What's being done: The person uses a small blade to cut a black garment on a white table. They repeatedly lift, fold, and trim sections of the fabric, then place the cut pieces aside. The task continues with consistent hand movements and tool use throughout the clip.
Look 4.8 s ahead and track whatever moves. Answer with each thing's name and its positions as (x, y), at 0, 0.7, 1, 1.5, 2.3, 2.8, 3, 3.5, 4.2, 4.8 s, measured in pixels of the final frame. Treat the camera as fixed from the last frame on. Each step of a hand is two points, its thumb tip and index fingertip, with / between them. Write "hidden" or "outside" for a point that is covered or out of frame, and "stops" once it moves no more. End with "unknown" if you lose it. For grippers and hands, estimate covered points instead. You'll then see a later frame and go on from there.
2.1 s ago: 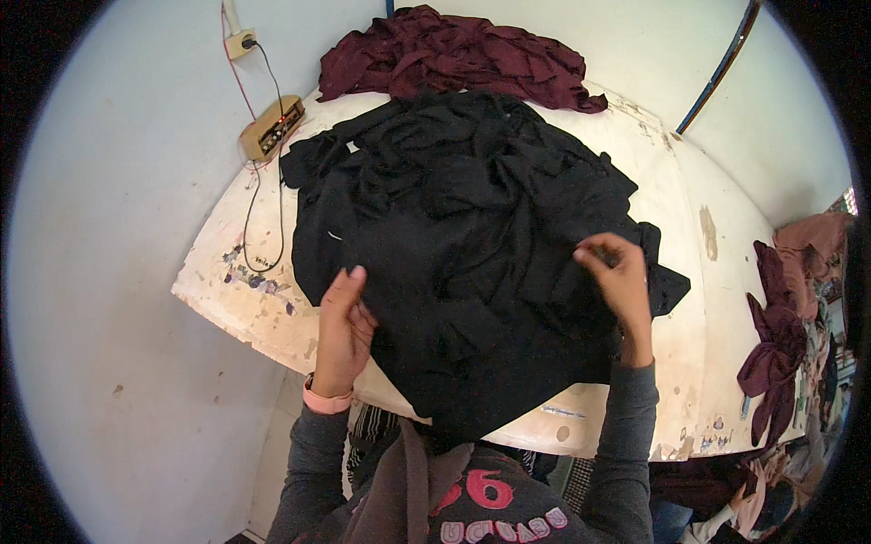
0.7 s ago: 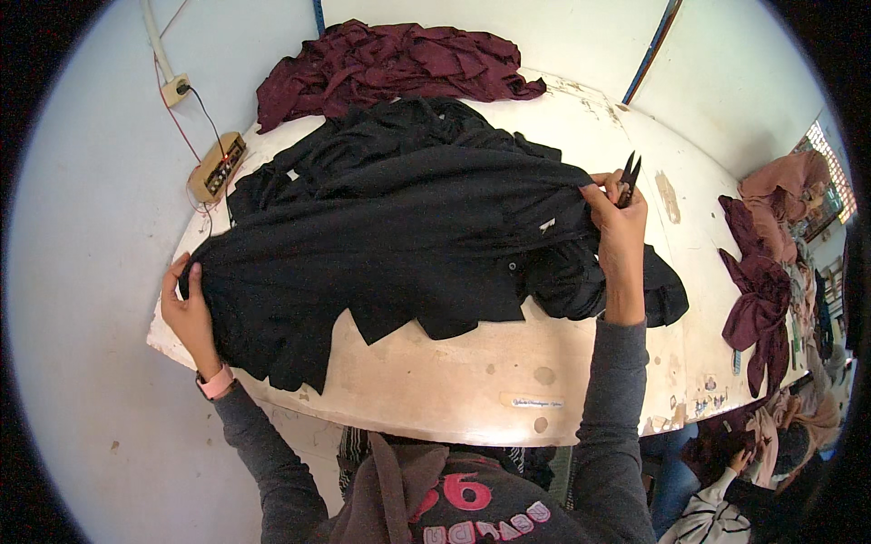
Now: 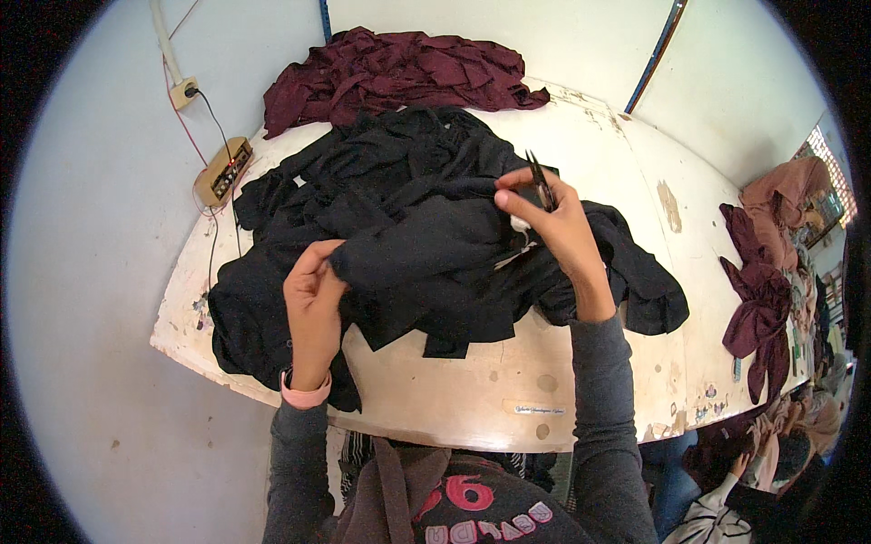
black buttoned garment: (395, 265) (379, 292) (403, 288) (399, 296) (403, 303) (395, 301) (388, 306) (386, 301) stops
black thread snips: (542, 185) (430, 258) (648, 183) (601, 232) (508, 294) (436, 362) (404, 391) (436, 322) (435, 313) (431, 317)
left hand: (344, 262)/(351, 246) (357, 283)/(354, 250) (381, 302)/(375, 291) (366, 290)/(340, 266) (379, 279)/(357, 275) (359, 336)/(355, 324) (374, 333)/(363, 327) (394, 340)/(363, 354) (379, 340)/(390, 323) (379, 332)/(382, 309)
right hand: (489, 209)/(494, 186) (397, 260)/(389, 242) (602, 172)/(603, 163) (549, 236)/(547, 216) (489, 300)/(480, 283) (425, 317)/(422, 309) (412, 355)/(411, 360) (427, 334)/(434, 313) (423, 315)/(431, 301) (419, 318)/(425, 306)

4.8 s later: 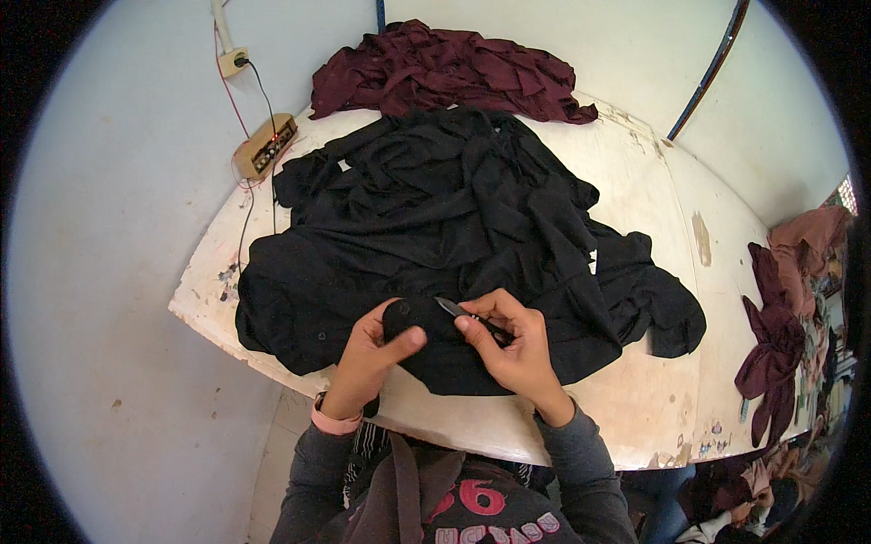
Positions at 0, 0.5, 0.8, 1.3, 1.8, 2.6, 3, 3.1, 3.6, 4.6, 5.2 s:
black thread snips: (471, 320) (481, 331) (471, 330) (491, 351) (504, 349) (480, 345) (492, 350) (491, 350) (484, 347) (506, 351) (490, 360)
left hand: (415, 328)/(421, 306) (406, 344)/(424, 328) (417, 351)/(430, 344) (417, 347)/(402, 320) (414, 368)/(411, 290) (440, 344)/(429, 332) (427, 352)/(426, 348) (428, 354)/(430, 352) (430, 352)/(435, 351) (454, 361)/(463, 340) (455, 356)/(457, 337)
right hand: (459, 320)/(466, 309) (465, 331)/(471, 322) (453, 341)/(464, 320) (467, 360)/(486, 332) (467, 362)/(475, 331) (466, 349)/(476, 333) (475, 356)/(485, 340) (474, 357)/(485, 340) (474, 355)/(483, 340) (472, 347)/(492, 324) (481, 370)/(491, 351)

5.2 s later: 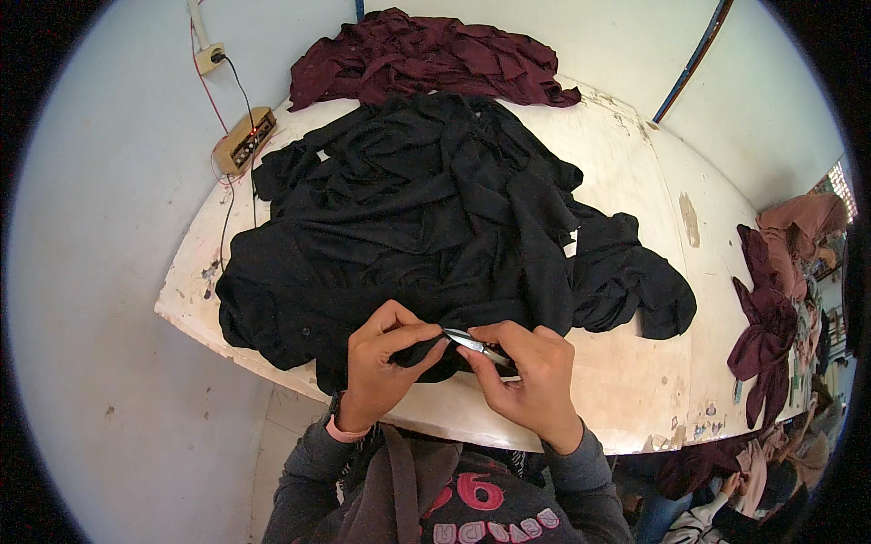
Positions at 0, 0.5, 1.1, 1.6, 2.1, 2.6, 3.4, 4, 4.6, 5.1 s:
black buttoned garment: (414, 292) (413, 293) (411, 294) (413, 294) (412, 293) (411, 293) (411, 285) (403, 272) (404, 271) (410, 280)
black thread snips: (475, 345) (480, 348) (491, 343) (479, 327) (467, 311) (460, 306) (508, 298) (416, 359) (418, 370) (423, 371)
left hand: (439, 343)/(440, 323) (441, 336)/(437, 315) (416, 346)/(420, 302) (423, 339)/(448, 308) (416, 341)/(446, 313) (409, 344)/(444, 310) (373, 298)/(358, 268) (408, 314)/(404, 307) (409, 347)/(408, 339) (378, 363)/(393, 347)
right hand: (466, 356)/(476, 336) (464, 352)/(475, 340) (459, 352)/(495, 319) (469, 331)/(481, 308) (475, 320)/(479, 308) (478, 310)/(483, 317) (469, 299)/(487, 290) (440, 340)/(427, 330) (436, 351)/(418, 343) (422, 374)/(401, 338)

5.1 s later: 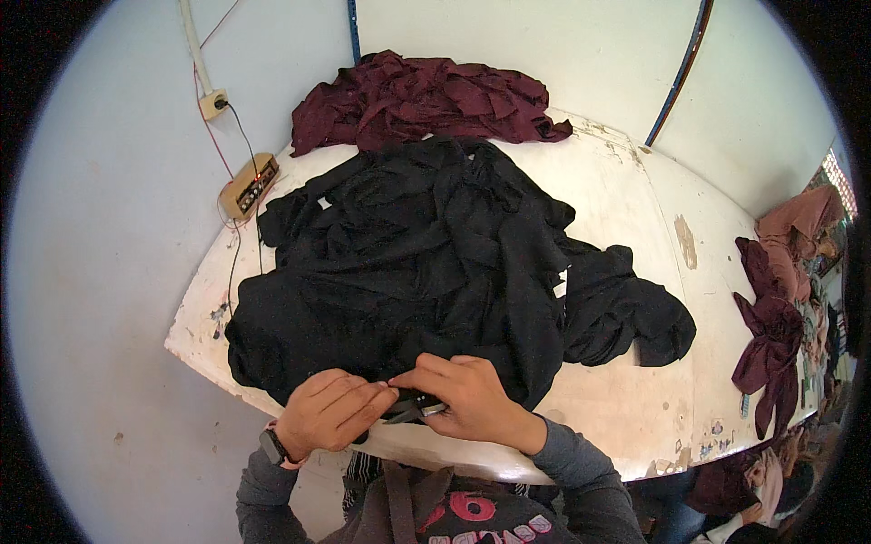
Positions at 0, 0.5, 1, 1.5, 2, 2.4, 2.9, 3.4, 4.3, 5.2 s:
black buttoned garment: (406, 326) (427, 347) (437, 321) (414, 243) (424, 307) (424, 307) (424, 307) (424, 307) (424, 307) (410, 330)
black thread snips: (419, 412) (702, 272) (676, 306) (684, 285) (587, 334) (522, 348) (492, 335) (513, 340) (552, 346) (679, 293)
left hand: (376, 405)/(389, 391) (301, 353)/(291, 338) (316, 332)/(310, 312) (183, 237)/(183, 222) (354, 364)/(361, 331) (453, 402)/(414, 309) (453, 405)/(404, 309) (452, 405)/(404, 310) (451, 410)/(409, 314) (191, 272)/(189, 247)
right hand: (418, 415)/(398, 382) (680, 245)/(684, 226) (659, 298)/(664, 271) (670, 284)/(666, 257) (557, 347)/(547, 349) (493, 339)/(495, 341) (465, 334)/(465, 333) (481, 335)/(483, 329) (506, 359)/(514, 346) (671, 288)/(665, 264)

